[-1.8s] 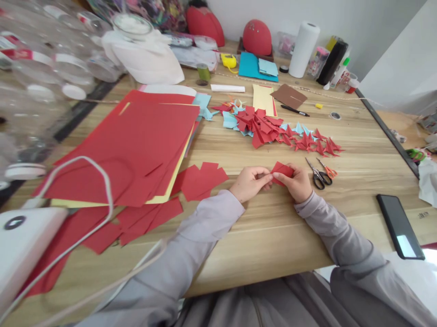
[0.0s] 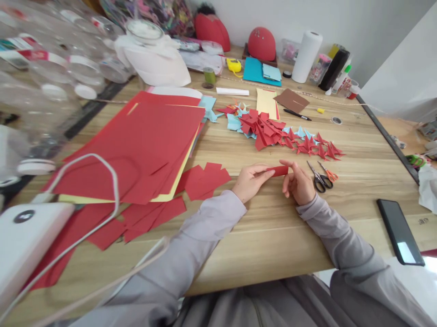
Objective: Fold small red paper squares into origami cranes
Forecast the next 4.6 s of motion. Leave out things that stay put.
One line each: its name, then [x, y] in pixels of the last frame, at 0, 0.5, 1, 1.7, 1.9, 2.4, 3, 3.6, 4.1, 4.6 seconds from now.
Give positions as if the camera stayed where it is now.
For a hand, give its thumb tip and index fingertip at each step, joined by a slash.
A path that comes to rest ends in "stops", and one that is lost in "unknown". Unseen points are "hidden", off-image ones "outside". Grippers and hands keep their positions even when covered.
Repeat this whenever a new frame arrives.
small folded red paper square: [279, 171] [276, 175] [275, 176] [272, 177] stops
right hand: [292, 162]/[278, 162] [277, 175]/[276, 172] [279, 174]/[276, 166] [279, 177]/[274, 176] [278, 177]/[274, 173] [280, 176]/[275, 174] [273, 177]/[273, 178] stops

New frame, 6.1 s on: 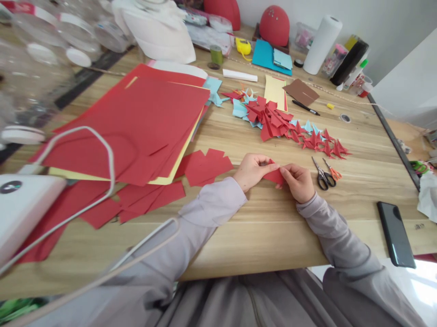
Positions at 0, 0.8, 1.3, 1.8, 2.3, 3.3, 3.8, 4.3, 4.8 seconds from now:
small folded red paper square: [274, 174] [277, 173] [278, 170] [283, 171] [282, 172] [282, 176] [283, 173] [284, 168] [282, 168]
right hand: [280, 169]/[278, 174] [284, 172]/[279, 172] [286, 170]/[281, 170] [288, 166]/[286, 165] [287, 167]/[284, 168] [285, 169]/[286, 174] [286, 168]/[286, 171] [283, 171]/[283, 168] [283, 172]/[281, 173]

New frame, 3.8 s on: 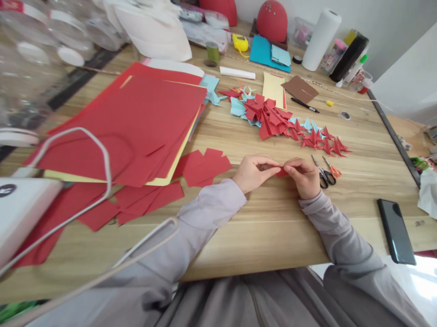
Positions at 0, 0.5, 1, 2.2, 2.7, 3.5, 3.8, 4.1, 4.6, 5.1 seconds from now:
left hand: [282, 169]/[281, 170] [278, 167]/[281, 169] [278, 169]/[281, 170] [281, 169]/[279, 172] [280, 168]/[279, 172] [277, 164]/[277, 167] [279, 168]/[280, 173] [276, 166]/[279, 171] [275, 162]/[278, 166] [276, 165]/[276, 171]
right hand: [285, 167]/[286, 169] [282, 169]/[282, 167] [282, 170]/[280, 172] [282, 172]/[281, 171] [282, 170]/[279, 172] [286, 166]/[284, 164] [282, 168]/[281, 170] [286, 165]/[287, 167] [290, 162]/[288, 163] [291, 160]/[290, 162]

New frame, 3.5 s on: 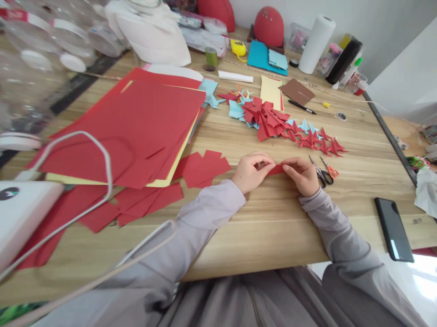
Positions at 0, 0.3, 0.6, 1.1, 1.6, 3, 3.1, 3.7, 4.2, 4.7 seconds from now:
small folded red paper square: [277, 169] [277, 173] [280, 171] [282, 168] [284, 169] [281, 164] [282, 163] stops

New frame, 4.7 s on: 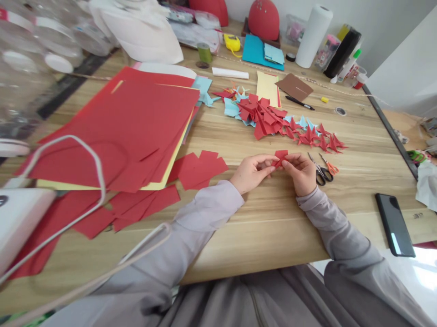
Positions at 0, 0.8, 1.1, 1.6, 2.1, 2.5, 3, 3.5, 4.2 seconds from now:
left hand: [277, 169]/[280, 161] [278, 169]/[275, 164] [276, 168]/[274, 174] [277, 169]/[274, 174] [278, 163]/[274, 176] [278, 162]/[273, 175] [279, 165]/[274, 176] [276, 165]/[271, 175] [278, 166]/[275, 176]
right hand: [282, 161]/[286, 159] [280, 164]/[290, 158] [278, 166]/[286, 159] [276, 167]/[282, 174] [281, 159]/[282, 171] [284, 157]/[282, 166] [285, 154]/[284, 167] [283, 158]/[280, 165] [276, 163]/[278, 173]

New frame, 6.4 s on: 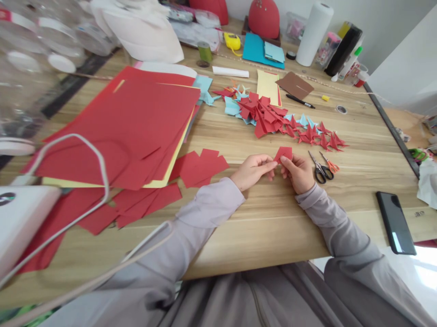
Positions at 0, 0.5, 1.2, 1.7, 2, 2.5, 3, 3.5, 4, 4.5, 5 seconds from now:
small folded red paper square: [283, 154] [283, 154] [277, 159] [276, 157] [275, 157] [275, 158] [273, 158] [275, 159] [274, 158] [278, 160] [277, 163]
left hand: [279, 163]/[275, 170] [277, 161]/[274, 170] [274, 158]/[271, 161] [279, 165]/[274, 160] [277, 164]/[273, 164] [277, 163]/[269, 162] [278, 166]/[272, 159] [278, 165]/[272, 165] [278, 161]/[269, 155] [274, 161]/[276, 163] [276, 163]/[276, 163]
right hand: [281, 156]/[281, 165] [281, 156]/[281, 165] [282, 157]/[282, 169] [280, 161]/[285, 160] [277, 166]/[279, 165] [276, 164]/[283, 163] [275, 164]/[277, 164] [276, 163]/[277, 165] stops

